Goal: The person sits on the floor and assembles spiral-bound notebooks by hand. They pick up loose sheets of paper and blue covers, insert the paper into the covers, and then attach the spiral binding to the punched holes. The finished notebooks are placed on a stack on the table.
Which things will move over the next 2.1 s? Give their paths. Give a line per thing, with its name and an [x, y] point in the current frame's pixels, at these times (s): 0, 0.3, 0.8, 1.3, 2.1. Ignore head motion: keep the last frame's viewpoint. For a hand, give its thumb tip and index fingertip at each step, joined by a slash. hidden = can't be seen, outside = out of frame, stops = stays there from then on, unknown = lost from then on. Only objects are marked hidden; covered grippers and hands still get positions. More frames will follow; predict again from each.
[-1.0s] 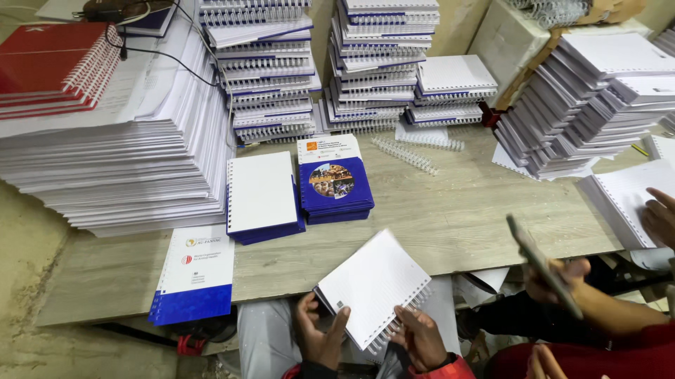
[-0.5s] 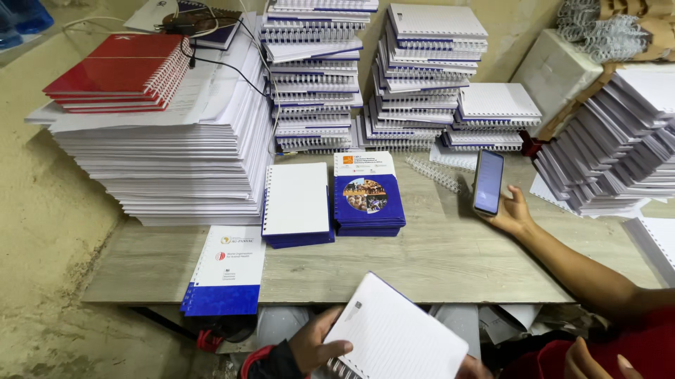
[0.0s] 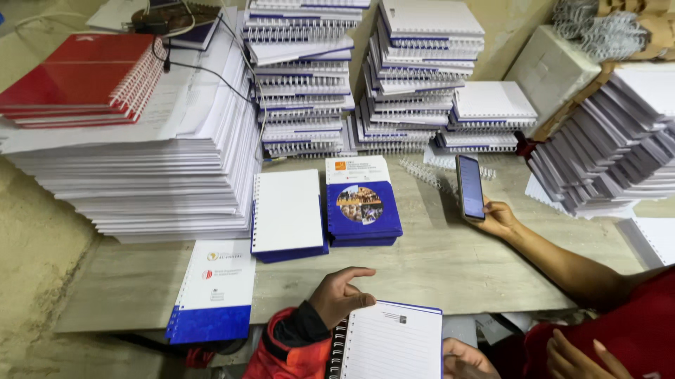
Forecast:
white spiral-bound notebook: [388, 345] [402, 333] outside [438, 11] [438, 11]
left hand: [379, 309]/[377, 277] [355, 287]/[356, 275] [339, 286]/[340, 287] [339, 292]/[340, 292] [426, 257]/[421, 236]
right hand: [483, 215]/[460, 184] [485, 213]/[464, 187] [470, 23]/[458, 27] [481, 185]/[465, 183] [576, 150]/[552, 158]

